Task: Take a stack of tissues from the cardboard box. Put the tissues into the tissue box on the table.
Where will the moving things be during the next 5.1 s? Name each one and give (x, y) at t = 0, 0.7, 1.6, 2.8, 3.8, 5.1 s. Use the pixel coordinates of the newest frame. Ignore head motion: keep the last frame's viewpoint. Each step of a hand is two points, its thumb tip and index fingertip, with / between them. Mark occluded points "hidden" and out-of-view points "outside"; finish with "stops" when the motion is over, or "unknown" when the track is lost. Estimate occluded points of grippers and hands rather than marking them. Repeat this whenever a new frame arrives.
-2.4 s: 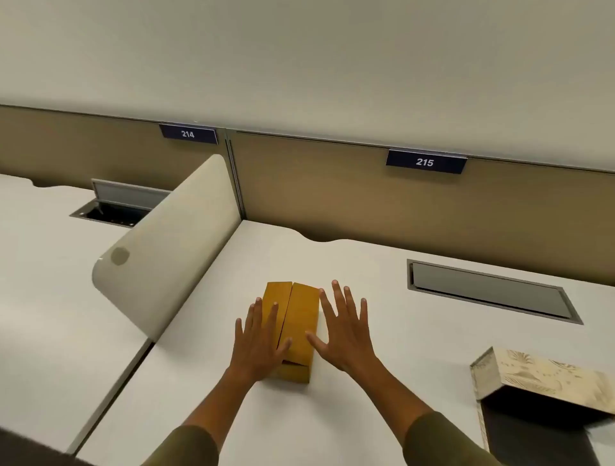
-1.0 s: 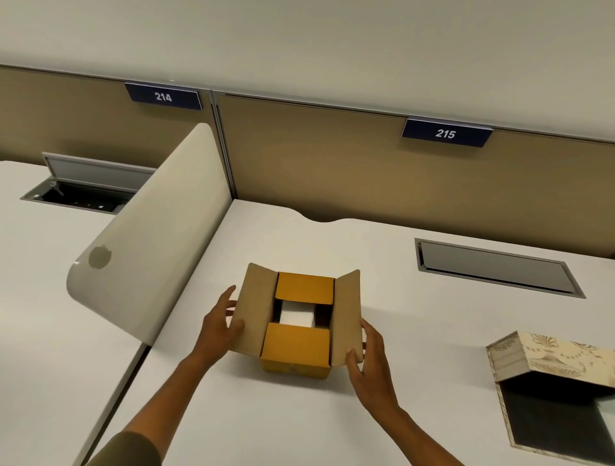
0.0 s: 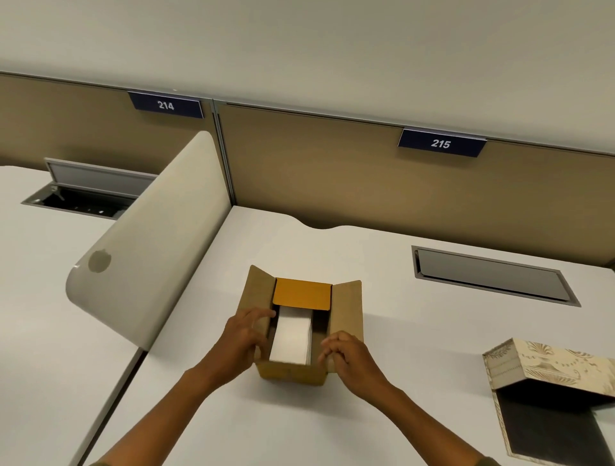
stack of white tissues: (293, 335) (293, 335) (295, 324) (301, 318) (334, 283) (523, 382)
left hand: (248, 352)/(264, 357) (283, 372)/(287, 364) (300, 329)/(284, 317) (301, 331)/(305, 316) (319, 295)/(298, 277) (454, 393)/(439, 357)
right hand: (337, 350)/(320, 363) (313, 361)/(304, 357) (301, 321)/(317, 327) (290, 316)/(302, 322) (322, 276)/(325, 277) (526, 364)/(516, 350)

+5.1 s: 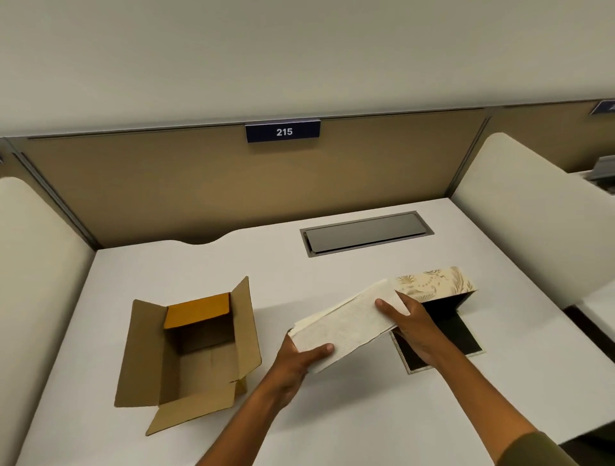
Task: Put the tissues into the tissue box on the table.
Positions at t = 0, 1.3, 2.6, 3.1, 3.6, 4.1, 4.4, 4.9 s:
stack of white tissues: (347, 325) (506, 317) (487, 318) (487, 316) (485, 305) stops
left hand: (335, 351)/(323, 324) (435, 353)/(425, 325) (429, 359)/(410, 338) (427, 355)/(413, 334) (424, 331)/(418, 334) (414, 327)/(407, 330) (412, 326)/(404, 327) (415, 323)/(407, 323)
right hand: (378, 302)/(378, 291) (480, 342)/(477, 313) (480, 347)/(468, 322) (479, 348)/(469, 320) (472, 318)/(465, 319) (469, 312)/(463, 315) (468, 309)/(464, 311) (466, 308)/(466, 314)

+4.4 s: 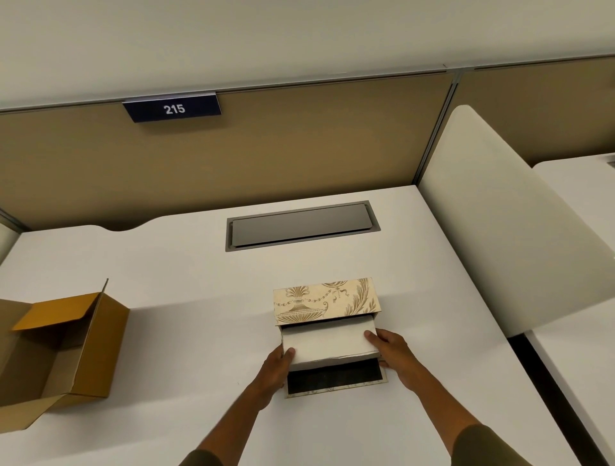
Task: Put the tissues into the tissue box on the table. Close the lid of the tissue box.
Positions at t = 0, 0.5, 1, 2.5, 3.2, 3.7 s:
stack of white tissues: (330, 343) (330, 342) (331, 342) (334, 372) stops
cream patterned tissue box: (327, 315) (327, 315) (327, 315) (331, 339) (334, 352) (334, 357)
left hand: (291, 347)/(292, 344) (293, 344)/(294, 340) (288, 347)/(277, 336) (284, 348)/(276, 356) (288, 395)/(281, 395) (283, 402)/(279, 403)
right hand: (367, 332)/(367, 332) (367, 329)/(368, 336) (376, 329)/(381, 323) (380, 325)/(383, 321) (387, 374)/(392, 371) (386, 384)/(390, 382)

